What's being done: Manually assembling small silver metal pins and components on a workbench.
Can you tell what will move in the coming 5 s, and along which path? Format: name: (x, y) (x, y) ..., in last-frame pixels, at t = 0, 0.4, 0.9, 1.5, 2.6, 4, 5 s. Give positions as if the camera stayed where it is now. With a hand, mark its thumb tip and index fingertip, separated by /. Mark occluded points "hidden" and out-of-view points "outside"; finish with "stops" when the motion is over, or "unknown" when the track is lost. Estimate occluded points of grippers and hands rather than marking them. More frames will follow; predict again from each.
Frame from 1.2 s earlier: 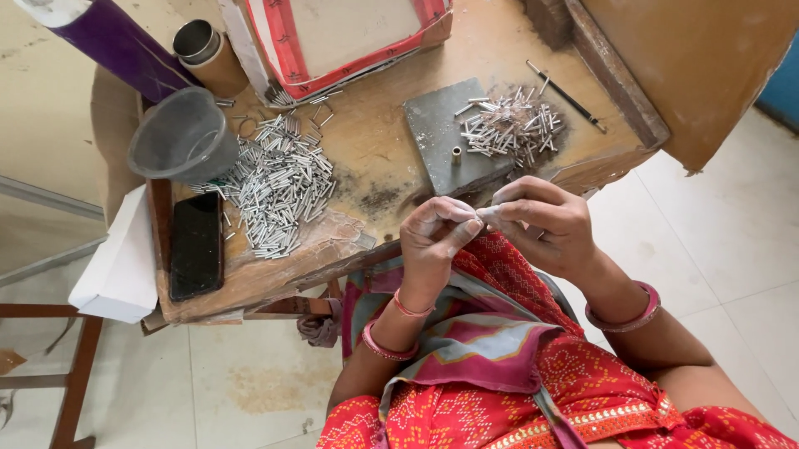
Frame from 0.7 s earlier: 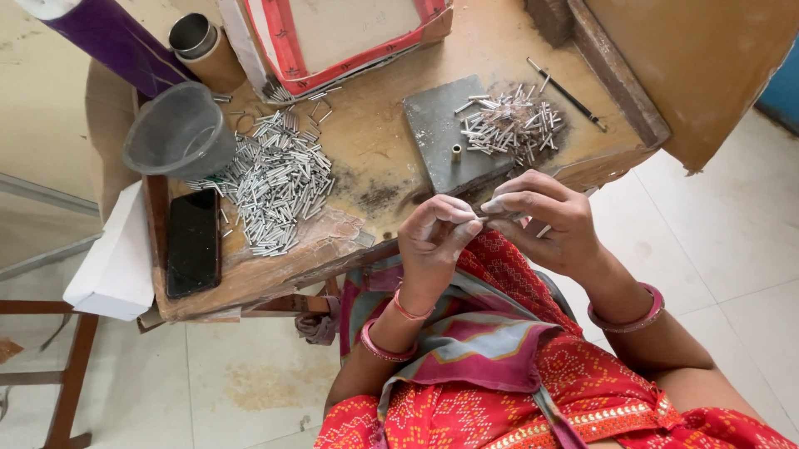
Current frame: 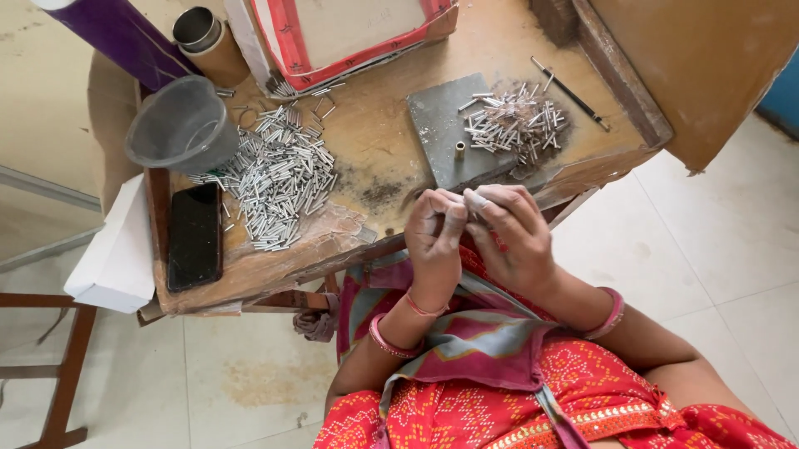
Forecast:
small silver metal pin: (467, 207) (466, 151) hidden hidden (473, 176) (477, 175) (463, 171)
left hand: (465, 206)/(459, 217) (400, 186)/(403, 192) (409, 206)/(408, 193) (425, 206)/(421, 192) (426, 204)/(431, 190) (468, 158)/(460, 143) (458, 183)/(449, 175)
right hand: (471, 220)/(472, 195) (475, 146)/(480, 134) (436, 202)/(437, 195) (433, 201)/(427, 186) (458, 224)/(460, 215) (487, 187)/(488, 177) (465, 173)/(459, 162)

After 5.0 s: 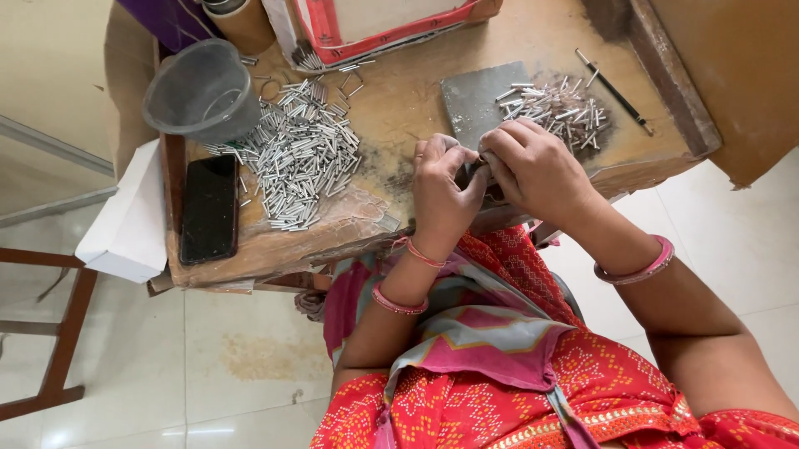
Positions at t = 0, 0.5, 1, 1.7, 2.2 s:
small silver metal pin: (491, 156) (483, 153) (491, 153) (503, 153) (494, 181)
left hand: (483, 169)/(474, 160) (482, 165)/(473, 157) (487, 167)/(477, 153) (498, 171)/(479, 143) (487, 184)/(483, 182)
right hand: (491, 158)/(487, 146) (497, 170)/(490, 134) (495, 163)/(484, 134) (514, 141)/(516, 139) (508, 181)/(512, 170)

